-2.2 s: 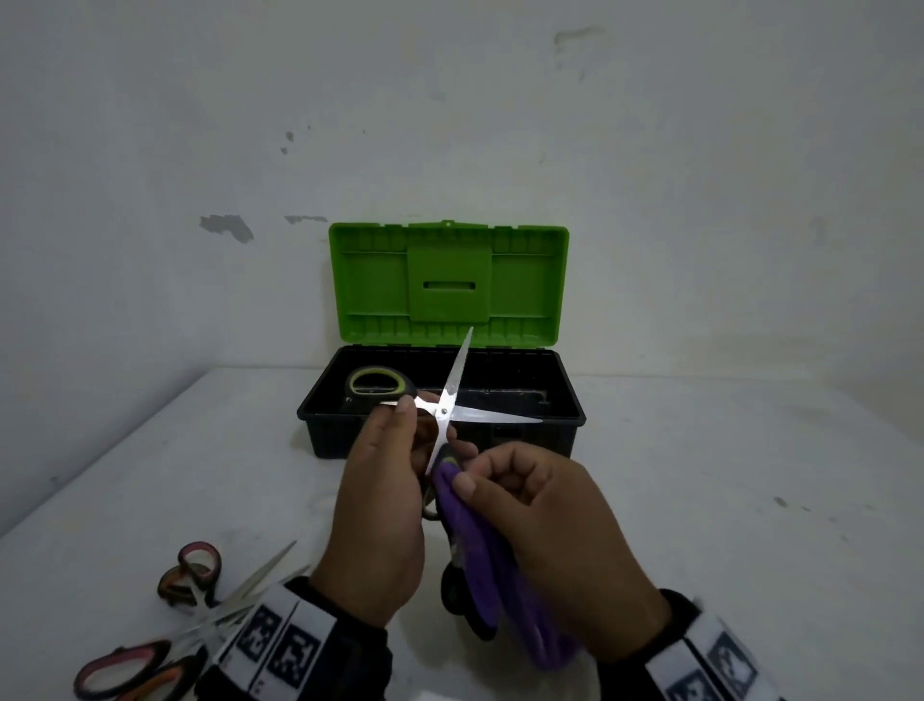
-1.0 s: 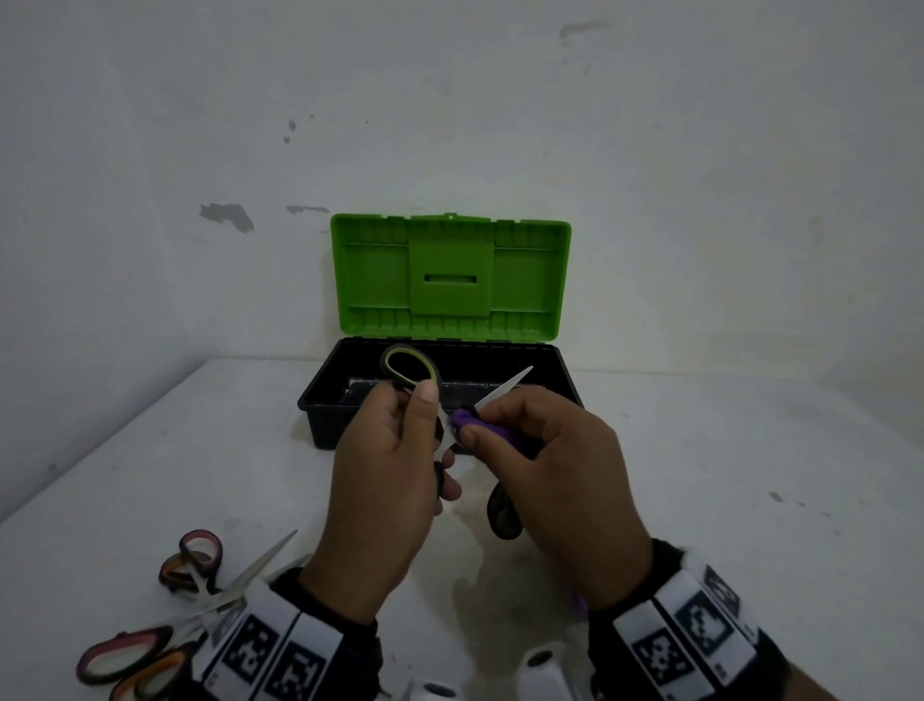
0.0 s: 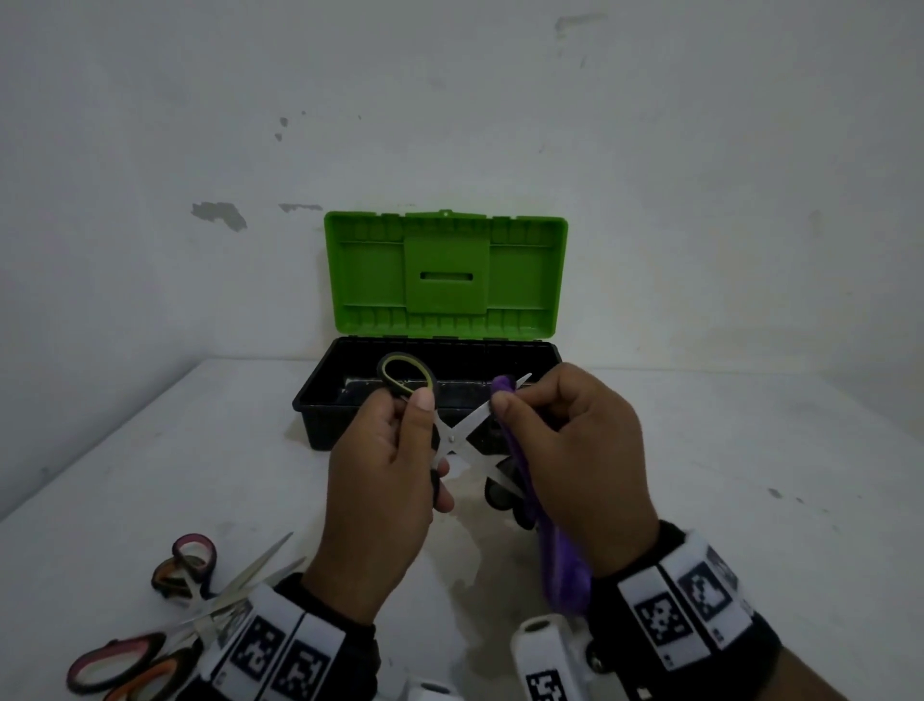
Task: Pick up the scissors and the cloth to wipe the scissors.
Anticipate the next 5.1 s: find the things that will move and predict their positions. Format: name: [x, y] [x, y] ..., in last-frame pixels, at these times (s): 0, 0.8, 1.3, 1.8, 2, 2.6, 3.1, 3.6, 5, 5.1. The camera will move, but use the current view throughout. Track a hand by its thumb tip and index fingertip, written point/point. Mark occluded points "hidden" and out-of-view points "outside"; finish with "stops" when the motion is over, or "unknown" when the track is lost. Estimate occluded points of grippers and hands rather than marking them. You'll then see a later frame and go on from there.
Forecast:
purple and grey cloth: [540, 513] [555, 522] [572, 499] [538, 546] [546, 536] [542, 546] [546, 529] [541, 537] [551, 526] [552, 531]
left hand: [426, 395]/[433, 435] [425, 397]/[432, 440] [424, 400]/[427, 441] [459, 414]/[459, 433] [459, 426]/[464, 425] [451, 433]/[458, 429] [448, 429]/[453, 432] [443, 434]/[446, 437] [424, 401]/[447, 439] [424, 400]/[447, 437]
right hand: [499, 395]/[516, 420] [510, 395]/[527, 417] [547, 368]/[562, 395] [473, 419]/[488, 436] [495, 401]/[510, 427] [489, 411]/[502, 437] [514, 393]/[528, 420] [499, 404]/[513, 431] [498, 406]/[517, 423] [492, 411]/[510, 429]

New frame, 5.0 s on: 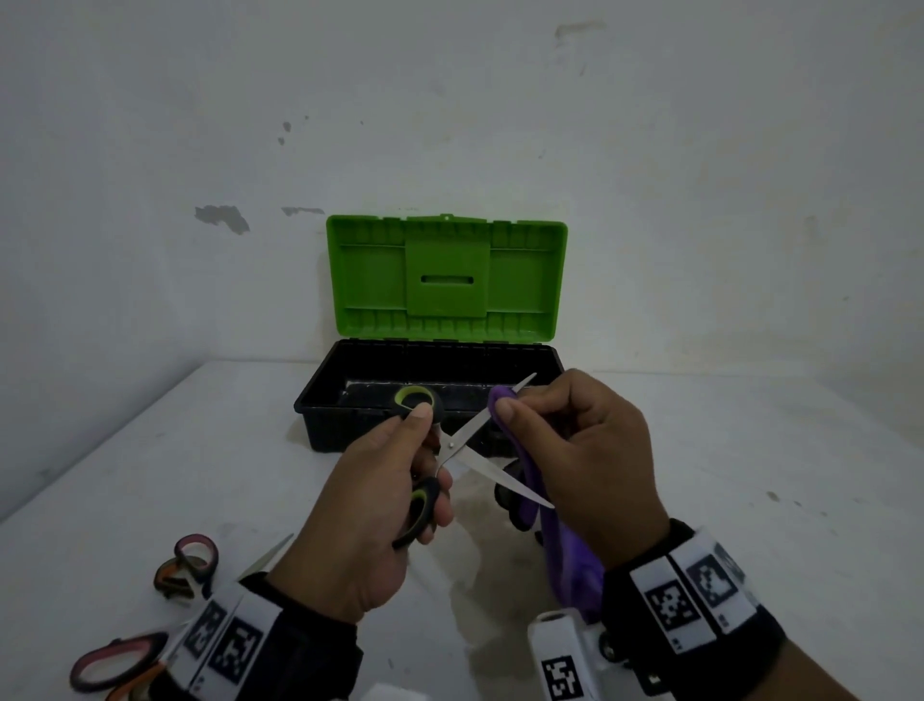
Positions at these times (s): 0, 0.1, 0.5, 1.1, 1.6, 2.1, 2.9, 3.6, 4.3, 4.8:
black and green handled scissors: [450, 447] [450, 446] [449, 453] [454, 453] [452, 454] [452, 513] [447, 478] [459, 462] [461, 463] [459, 491]
purple and grey cloth: [553, 528] [553, 532] [564, 526] [572, 526] [570, 537] [582, 528] [542, 549] [536, 554] [537, 552] [565, 543]
left hand: [427, 403]/[449, 441] [427, 402]/[449, 439] [428, 409]/[448, 444] [433, 413]/[451, 451] [427, 414]/[445, 457] [447, 450]/[447, 490] [441, 438]/[446, 471] [466, 443]/[454, 474] [467, 439]/[456, 470] [454, 436]/[452, 462]
right hand: [500, 409]/[518, 426] [494, 414]/[511, 431] [519, 398]/[534, 416] [528, 399]/[540, 417] [513, 410]/[528, 429] [594, 382]/[606, 391] [509, 477]/[511, 466] [475, 498]/[511, 504] [476, 484]/[524, 498] [517, 483]/[555, 493]

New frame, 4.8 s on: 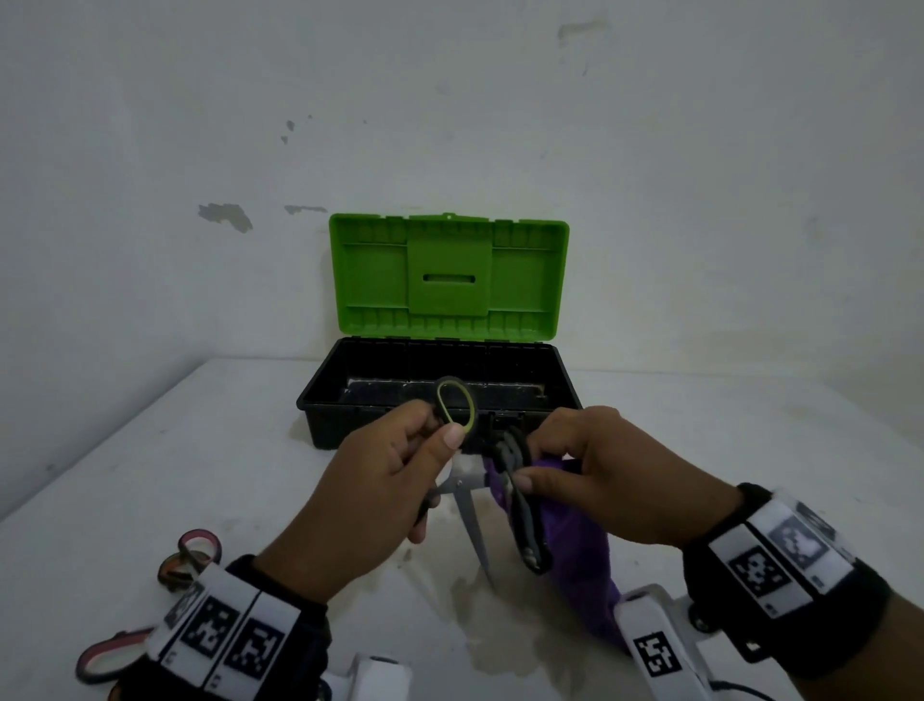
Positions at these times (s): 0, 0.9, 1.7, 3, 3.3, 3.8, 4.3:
black and green handled scissors: [459, 483] [461, 437] [443, 436] [396, 413] [439, 414] [484, 410] [463, 431]
purple and grey cloth: [563, 535] [533, 532] [518, 529] [602, 551] [627, 559] [599, 553] [599, 553]
left hand: [455, 428]/[453, 455] [433, 395]/[446, 430] [392, 381]/[409, 408] [341, 378]/[364, 391] [388, 387]/[405, 398] [430, 407]/[441, 408] [407, 426]/[430, 451]
right hand: [517, 476]/[554, 486] [485, 445]/[519, 483] [466, 440]/[507, 473] [607, 440]/[637, 465] [608, 484]/[627, 488] [505, 442]/[514, 477] [487, 457]/[474, 473]

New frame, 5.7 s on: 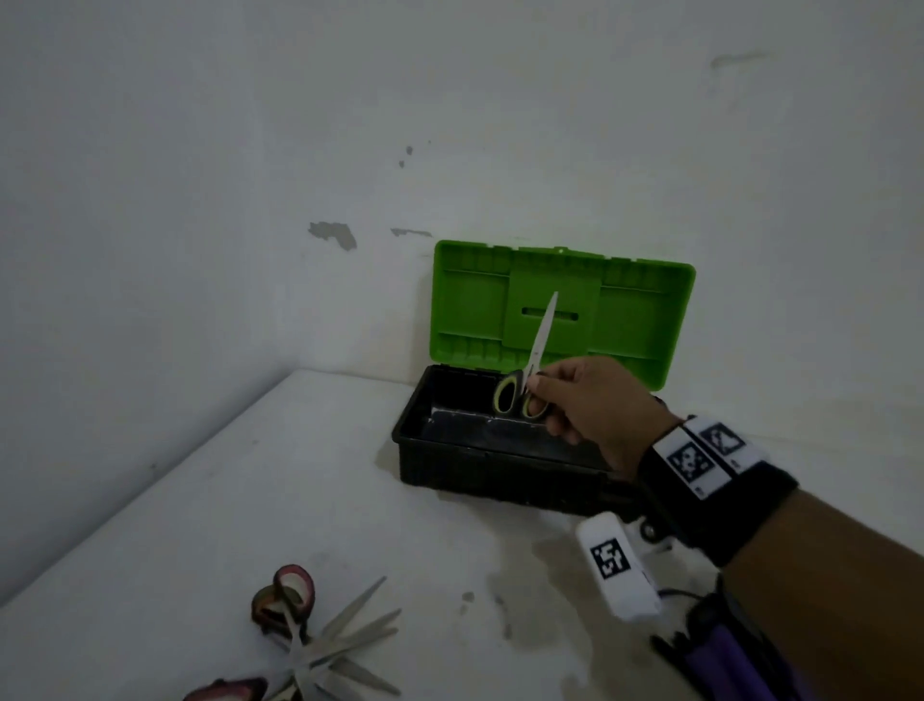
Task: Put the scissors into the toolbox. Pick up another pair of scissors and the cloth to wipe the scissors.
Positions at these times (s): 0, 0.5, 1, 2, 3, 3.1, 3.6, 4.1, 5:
purple and grey cloth: [722, 658] [722, 658] [722, 658] [722, 658] [722, 658] [722, 658] [722, 658] [722, 658] [749, 670]
black and pink handled scissors: [302, 656] [302, 656] [302, 656] hidden hidden [530, 629] [623, 583] [641, 553] [623, 547]

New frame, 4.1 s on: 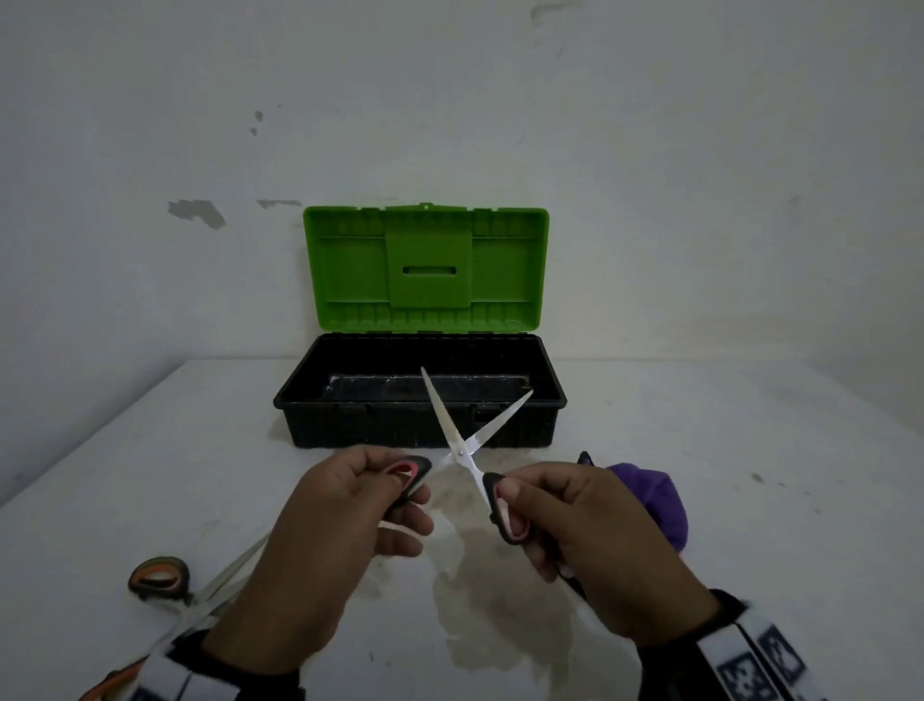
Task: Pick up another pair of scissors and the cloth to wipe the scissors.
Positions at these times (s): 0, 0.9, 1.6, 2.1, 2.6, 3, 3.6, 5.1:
purple and grey cloth: [645, 509] [587, 540] [568, 523] [527, 544] [489, 557] [490, 565] [503, 558] [513, 535]
black and pink handled scissors: [461, 452] [453, 453] [409, 446] [386, 454] [407, 457] stops
left hand: [401, 472]/[421, 468] [461, 467]/[432, 477] [420, 456]/[388, 466] [395, 466]/[361, 466] [422, 469]/[383, 465] [431, 469]/[385, 475] [433, 473]/[387, 479] [422, 487]/[383, 487]
right hand: [506, 485]/[498, 516] [577, 468]/[604, 475] [541, 425]/[547, 414] [500, 453]/[505, 425] [434, 462]/[430, 442] [442, 441]/[448, 440] [455, 426]/[471, 441] [485, 397]/[505, 418]

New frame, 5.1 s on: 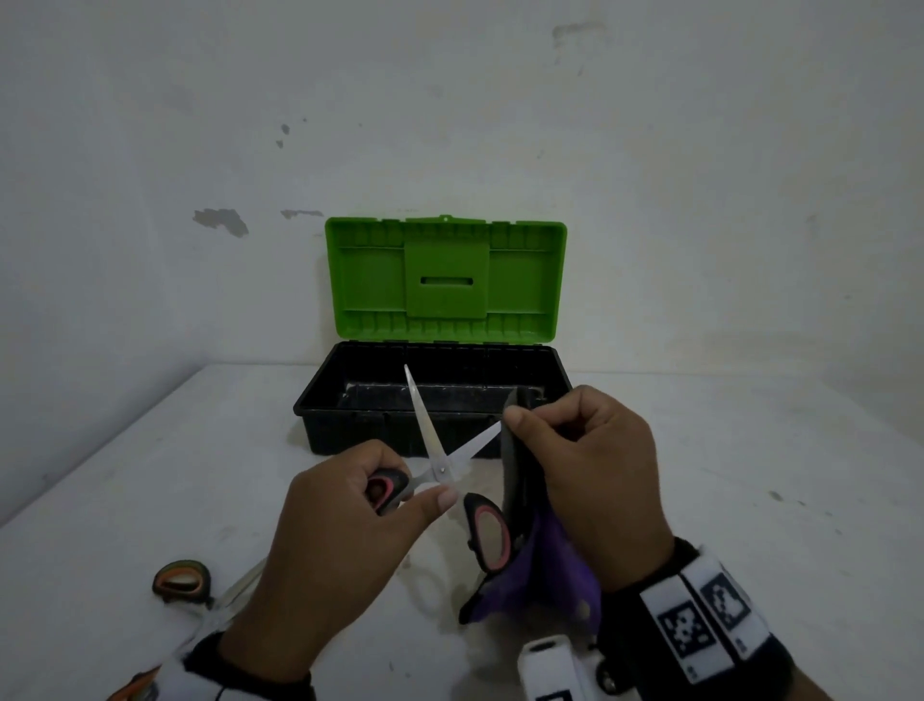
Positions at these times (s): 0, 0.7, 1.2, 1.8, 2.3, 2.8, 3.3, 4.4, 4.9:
purple and grey cloth: [534, 549] [524, 552] [494, 555] [502, 533] [517, 524] [541, 518] [531, 557] [541, 542] [542, 530]
black and pink handled scissors: [440, 468] [441, 454] [445, 457] [443, 447] [443, 446] [421, 436] [458, 443] stops
left hand: [452, 499]/[411, 498] [458, 464]/[414, 472] [457, 481]/[417, 479] [444, 468]/[407, 474] [441, 458]/[404, 473] [433, 450]/[393, 461] [474, 458]/[436, 481] [470, 467]/[410, 490] [471, 464]/[412, 486]
right hand: [511, 411]/[531, 432] [486, 432]/[496, 434] [462, 434]/[469, 447] [483, 405]/[490, 419] [515, 387]/[522, 412] [546, 386]/[557, 387] [486, 443]/[497, 438] [515, 405]/[530, 428] [532, 391]/[542, 413]

